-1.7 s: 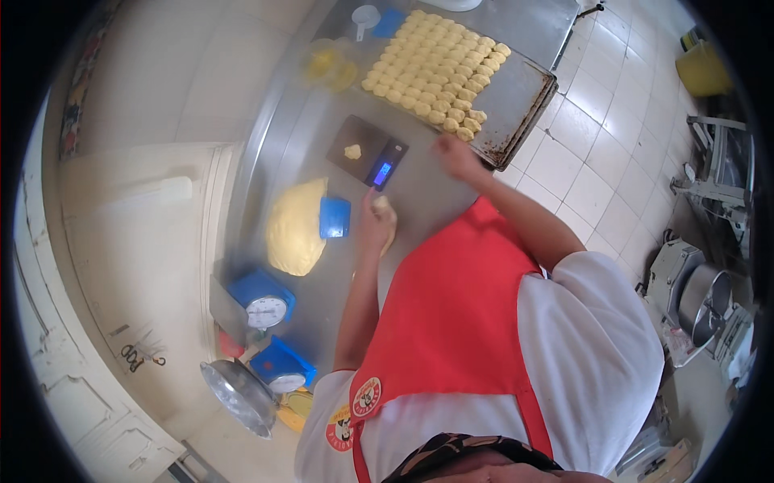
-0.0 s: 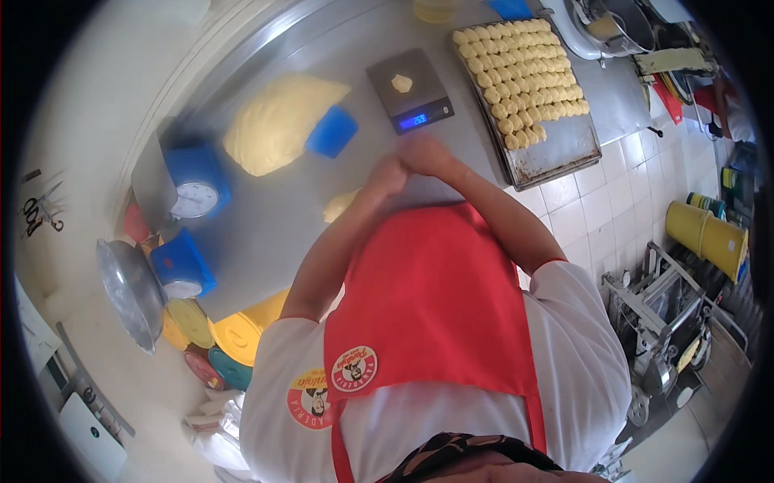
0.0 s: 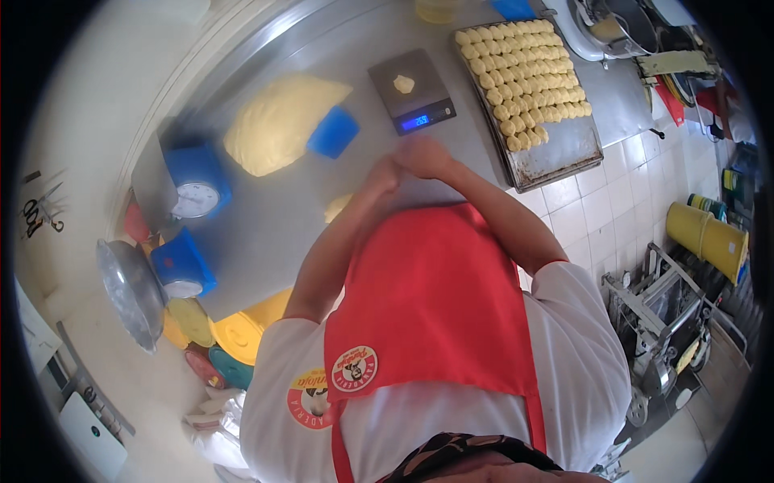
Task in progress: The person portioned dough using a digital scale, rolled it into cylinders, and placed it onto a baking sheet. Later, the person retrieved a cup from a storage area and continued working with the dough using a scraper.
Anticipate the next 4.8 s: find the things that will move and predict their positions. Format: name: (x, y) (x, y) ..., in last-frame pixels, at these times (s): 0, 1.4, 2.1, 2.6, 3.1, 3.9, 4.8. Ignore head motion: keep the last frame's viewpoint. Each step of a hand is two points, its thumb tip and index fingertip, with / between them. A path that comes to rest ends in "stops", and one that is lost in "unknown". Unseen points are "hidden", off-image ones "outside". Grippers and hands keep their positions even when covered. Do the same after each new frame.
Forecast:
rolled dough strip: (339, 208) (365, 186) (357, 193) (348, 205) (392, 190) (436, 154) (400, 180)
left hand: (402, 173)/(399, 168) (381, 141)/(380, 142) (364, 161)/(347, 151) (417, 181)/(415, 153) (409, 146)/(411, 153) (438, 166)/(437, 148) (425, 157)/(421, 137)
right hand: (395, 157)/(405, 156) (531, 160)/(530, 155) (547, 141)/(552, 147) (407, 164)/(410, 165) (447, 166)/(446, 163) (438, 151)/(442, 152) (561, 121)/(566, 124)

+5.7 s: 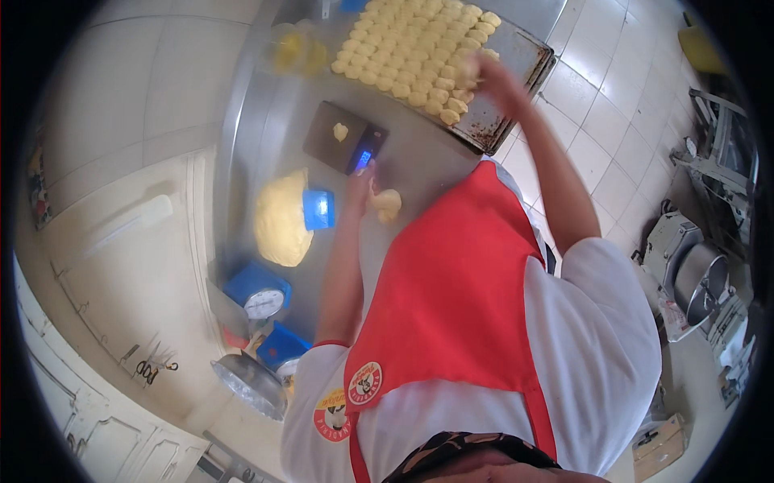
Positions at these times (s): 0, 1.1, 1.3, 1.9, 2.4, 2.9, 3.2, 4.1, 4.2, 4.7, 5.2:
rolled dough strip: (386, 204) (416, 181) (395, 192) (408, 180) (420, 173) (349, 222) (384, 211) (380, 216) (380, 217) (373, 231) (385, 248)
left hand: (376, 161)/(373, 174) (415, 168)/(411, 157) (377, 161)/(378, 169) (409, 166)/(391, 141) (426, 153)/(417, 147) (354, 206)/(347, 212) (386, 210)/(362, 198) (373, 232)/(354, 230) (375, 235)/(355, 232) (376, 239)/(361, 231) (386, 250)/(364, 246)
right hand: (475, 62)/(459, 62) (399, 159)/(409, 159) (423, 128)/(424, 123) (406, 144)/(421, 150) (401, 138)/(412, 137) (505, 25)/(506, 20) (501, 32)/(512, 20) (414, 88)/(400, 80) (402, 84)/(386, 77) (385, 222)/(370, 218) (394, 252)/(377, 235)

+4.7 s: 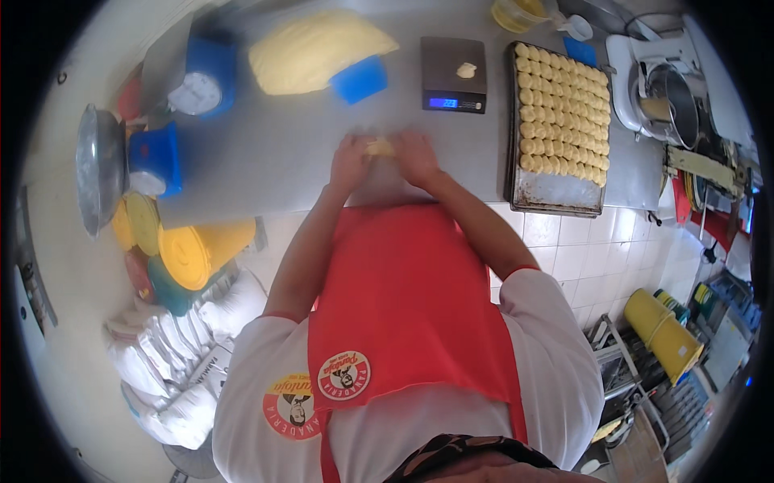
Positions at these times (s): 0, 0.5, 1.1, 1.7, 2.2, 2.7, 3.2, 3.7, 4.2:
rolled dough strip: (380, 149) (366, 169) (357, 176) (353, 174) (386, 153) (406, 158) (405, 152) (405, 146) (444, 139)
small dough piece: hidden hidden hidden hidden (508, 188) (533, 183) stops
left hand: (373, 156)/(373, 138) (364, 172)/(354, 148) (344, 199)/(349, 194) (412, 167)/(413, 164) (420, 120)/(404, 122) (430, 139)/(430, 121) (446, 168)/(450, 156) (437, 125)/(426, 127) (446, 150)/(459, 134)
right hand: (397, 155)/(392, 139) (368, 180)/(374, 154) (393, 189)/(399, 167) (408, 144)/(417, 141) (491, 186)/(490, 175) (526, 183)/(532, 184) (455, 155)/(457, 161) (508, 180)/(508, 173) (467, 153)/(470, 159)

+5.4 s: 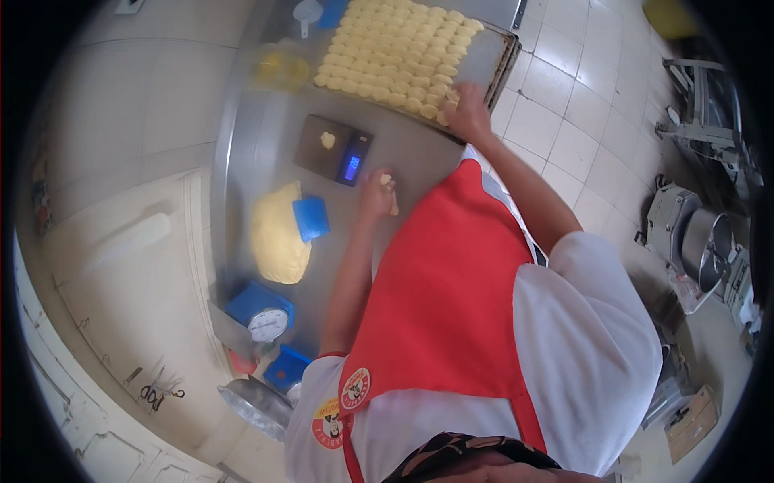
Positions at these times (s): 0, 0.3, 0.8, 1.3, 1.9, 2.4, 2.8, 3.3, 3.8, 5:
rolled dough strip: (391, 196) (400, 181) (371, 191) (385, 177) (373, 184) (364, 190) (395, 174) (372, 182) (354, 188) hidden
left hand: (393, 184)/(384, 167) (408, 181)/(399, 162) (372, 161)/(375, 170) (395, 176)/(377, 157) (410, 164)/(402, 162) (382, 184)/(370, 187) (399, 167)/(373, 137) (407, 160)/(399, 159) (370, 187)/(361, 192) (340, 249)/(337, 246)
right hand: (439, 101)/(454, 90) (394, 172)/(407, 172) (399, 163)/(401, 164) (419, 122)/(424, 118) (388, 151)/(403, 151) (467, 75)/(468, 66) (396, 146)/(405, 144) (380, 146)/(397, 146) (476, 65)/(476, 56) (365, 167)/(363, 154)

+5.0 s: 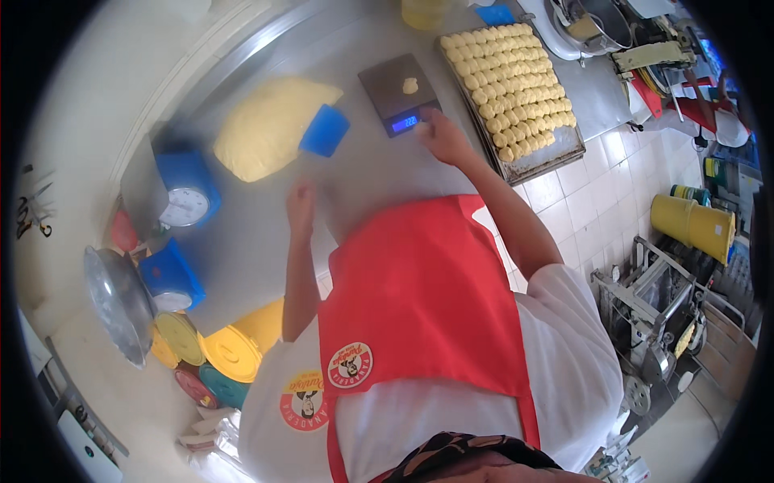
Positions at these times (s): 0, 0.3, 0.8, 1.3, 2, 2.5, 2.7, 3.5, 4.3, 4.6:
small dough piece: (410, 86) (483, 102) (560, 131) (564, 118) stops
small dough piece: (422, 128) (385, 98) (385, 98) (385, 98) (385, 98) (385, 98) (385, 98) (385, 147) (564, 131) (551, 135)
left hand: (316, 185)/(311, 181) (321, 184)/(319, 182) (307, 198)/(309, 199) (314, 202)/(316, 197) (266, 171)/(275, 178) (248, 165)/(251, 168) (283, 175)/(283, 179) (381, 146)/(390, 143) (354, 192)/(358, 193) (366, 211)/(367, 213)
right hand: (418, 135)/(422, 123) (401, 87)/(398, 73) (561, 134)/(566, 128) (550, 130)/(562, 124) (459, 168)/(458, 162) (409, 139)/(407, 128) (407, 130)/(404, 114) (384, 161)/(382, 145) (565, 131)/(568, 125) (556, 138)/(559, 130)

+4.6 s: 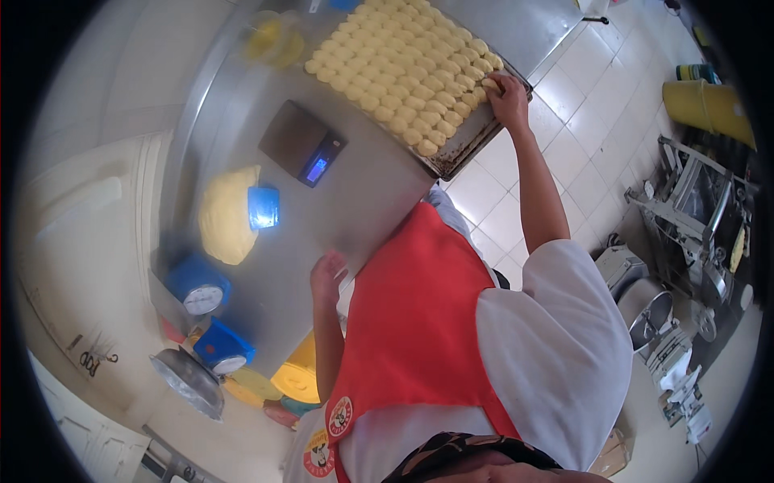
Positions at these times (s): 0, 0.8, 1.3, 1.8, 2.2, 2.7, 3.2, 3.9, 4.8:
yellow paper cup: hidden hidden hidden (297, 426) (297, 426) (297, 426) (297, 426) (289, 449) (283, 478)
left hand: (327, 255)/(334, 252) (332, 380)/(334, 366) (416, 360)/(418, 356) (393, 396)/(399, 387) (388, 419)/(390, 413) outside outside outside outside
right hand: (492, 88)/(494, 77) (332, 378)/(322, 377) (329, 382)/(326, 375) (340, 391)/(339, 387) (341, 417)/(339, 412) (318, 418)/(316, 413) (302, 423)/(293, 421) (294, 445)/(288, 446) (285, 479)/(282, 477)

